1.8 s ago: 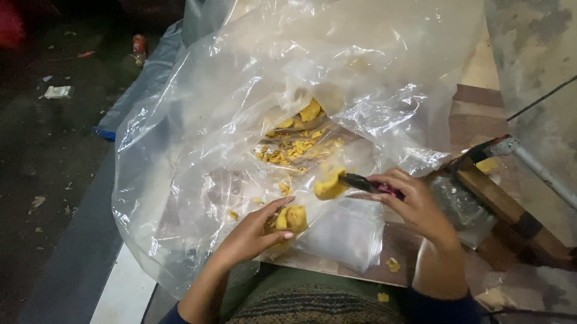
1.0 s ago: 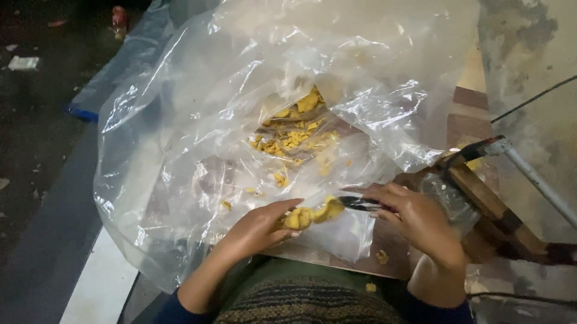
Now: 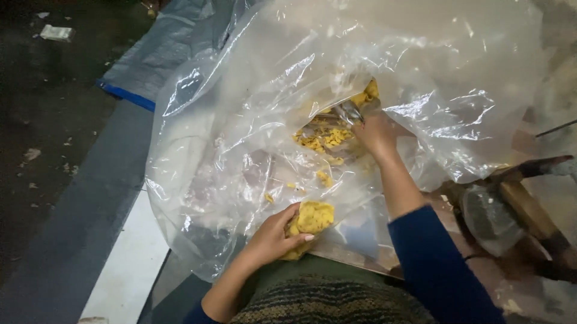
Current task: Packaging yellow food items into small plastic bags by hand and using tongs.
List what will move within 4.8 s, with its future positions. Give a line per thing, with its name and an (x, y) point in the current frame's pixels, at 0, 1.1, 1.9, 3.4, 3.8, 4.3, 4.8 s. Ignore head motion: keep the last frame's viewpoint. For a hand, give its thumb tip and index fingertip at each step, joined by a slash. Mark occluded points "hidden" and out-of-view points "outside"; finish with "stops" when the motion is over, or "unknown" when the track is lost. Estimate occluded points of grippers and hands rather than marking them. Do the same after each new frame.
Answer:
metal tongs with pink band: (353, 115) (427, 185) (428, 211) (434, 229) stops
small clear plastic bag for yellow chips: (309, 225) (358, 220) (388, 227) (393, 235) (435, 232) (503, 241) (518, 242)
yellow chip: (368, 93) (414, 179) (424, 212) hidden hidden hidden hidden
left hand: (311, 242)/(306, 205) (365, 231)/(356, 198) (386, 233)/(384, 197) (396, 209)/(397, 217) (440, 212)/(450, 215) (509, 223)/(519, 223) (522, 227)/(530, 220)
right hand: (350, 133)/(359, 131) (453, 199)/(449, 182) (455, 227)/(456, 199) (400, 217)/(401, 217) (452, 231)/(456, 228) (540, 246)/(542, 251) (551, 255)/(562, 242)

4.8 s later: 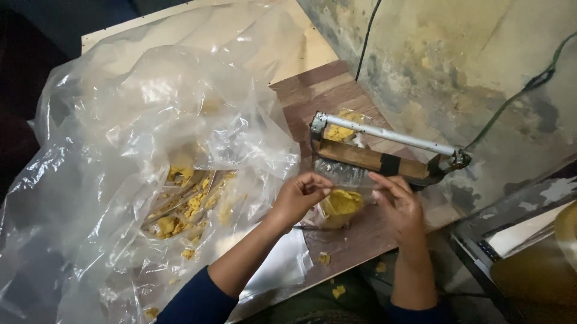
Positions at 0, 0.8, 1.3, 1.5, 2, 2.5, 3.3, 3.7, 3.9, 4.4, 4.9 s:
small clear plastic bag for yellow chips: (341, 204) (360, 180) (361, 182) (349, 193) (256, 220) (207, 236) (208, 252) (224, 245) (223, 236) (250, 225) (241, 232)
left hand: (328, 193)/(332, 182) (351, 137)/(351, 138) (350, 140)/(349, 141) (335, 157)/(335, 154) (236, 200)/(237, 200) (167, 224)/(168, 217) (196, 226)/(195, 222) (207, 215)/(204, 214) (203, 210)/(200, 206) (249, 207)/(234, 193) (231, 212)/(219, 200)
right hand: (374, 193)/(371, 178) (409, 154)/(406, 156) (409, 156)/(405, 159) (395, 161)/(404, 160) (284, 180)/(289, 194) (207, 237)/(211, 201) (204, 246)/(209, 226) (225, 246)/(231, 215) (230, 258)/(237, 216) (257, 233)/(256, 212) (247, 243)/(248, 217)

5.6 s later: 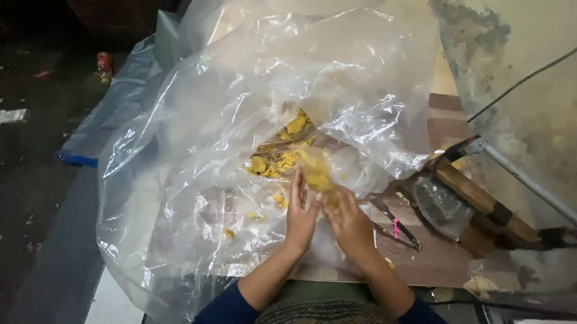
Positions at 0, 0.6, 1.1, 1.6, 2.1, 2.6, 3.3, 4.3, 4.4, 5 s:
small clear plastic bag for yellow chips: (318, 178) (324, 189) (344, 193) (385, 199) (375, 197) (341, 192) (307, 190) (358, 204) (361, 204) outside
left hand: (324, 192)/(299, 168) (322, 192)/(313, 175) (345, 188)/(333, 176) (390, 191)/(376, 176) (383, 196)/(362, 172) (348, 189)/(334, 173) (320, 191)/(297, 172) (365, 198)/(347, 178) (372, 198)/(351, 175) (430, 231)/(424, 210)
right hand: (322, 212)/(332, 187) (327, 220)/(340, 187) (342, 224)/(357, 194) (373, 233)/(390, 204) (371, 228)/(379, 203) (343, 227)/(355, 202) (330, 228)/(342, 190) (364, 219)/(369, 207) (366, 219)/(372, 204) outside

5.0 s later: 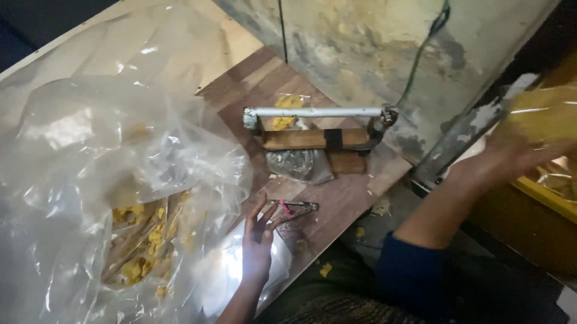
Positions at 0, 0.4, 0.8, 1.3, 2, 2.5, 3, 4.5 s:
small clear plastic bag for yellow chips: hidden hidden (256, 254) (252, 259) (255, 269) (254, 270) (255, 264) (230, 286)
left hand: (268, 228)/(265, 202) (252, 232)/(250, 214) (250, 269)/(236, 248) (241, 272)/(223, 252) (249, 269)/(240, 258) (247, 256)/(239, 257) (245, 252)/(242, 251) (235, 286)/(210, 260)
right hand: (525, 131)/outside (567, 147)/outside (247, 257)/(249, 258) (252, 241)/(253, 235) (253, 255)/(251, 253) (256, 254)/(254, 248) (251, 233)/(249, 234) (230, 262)/(216, 254)

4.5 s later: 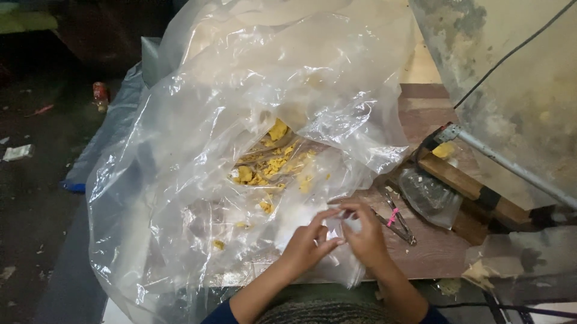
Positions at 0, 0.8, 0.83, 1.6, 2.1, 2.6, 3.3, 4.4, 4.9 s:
metal tongs with pink band: (394, 218) (390, 211) (390, 211) (330, 182) (286, 129) (342, 175) (329, 202) (299, 150) (336, 167)
small clear plastic bag for yellow chips: (337, 241) (351, 235) (349, 234) (281, 217) (273, 209) (292, 200) (302, 202) (267, 201) (282, 188)
yellow chip: hidden hidden hidden hidden (286, 118) (315, 163) (305, 193) (270, 199) (282, 185)
yellow chip: hidden hidden hidden hidden hidden hidden hidden (278, 134) (312, 143)
left hand: (340, 244)/(337, 210) (349, 225)/(353, 218) (346, 224)/(349, 217) (268, 201)/(270, 193) (264, 199)/(266, 190) (283, 184)/(285, 173) (302, 197)/(304, 179) (260, 200)/(264, 183) (269, 183)/(273, 168)
right hand: (342, 224)/(339, 210) (382, 221)/(402, 200) (381, 222)/(401, 201) (334, 198)/(335, 178) (292, 140)/(291, 141) (349, 191)/(348, 176) (336, 213)/(331, 198) (302, 161)/(304, 150) (343, 182)/(340, 163)

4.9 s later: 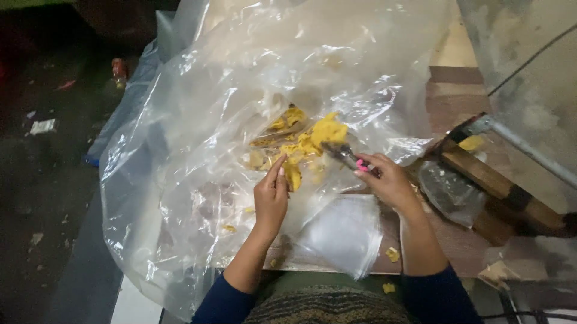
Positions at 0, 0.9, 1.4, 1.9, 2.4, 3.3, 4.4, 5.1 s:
metal tongs with pink band: (352, 158) (345, 174) (334, 182) (331, 194) (344, 162) (317, 174) (342, 185) (344, 157)
small clear plastic bag for yellow chips: (293, 178) (288, 179) (274, 184) (288, 179) (317, 173) (285, 174) (306, 164) (256, 169)
yellow chip: (293, 176) (287, 177) (273, 186) hidden hidden hidden hidden hidden
yellow chip: (327, 132) (315, 154) (291, 164) (288, 174) (314, 172) hidden hidden hidden
left hand: (279, 173)/(285, 157) (274, 177)/(279, 162) (261, 180)/(265, 163) (302, 191)/(306, 174) (300, 168)/(307, 153) (277, 175)/(281, 160) (304, 162)/(309, 145) (257, 170)/(235, 153)
right hand: (358, 174)/(356, 154) (358, 187)/(350, 169) (346, 191)/(337, 175) (342, 206)/(335, 192) (350, 175)/(348, 161) (333, 189)/(338, 182) (359, 193)/(354, 182) (353, 173)/(350, 150)

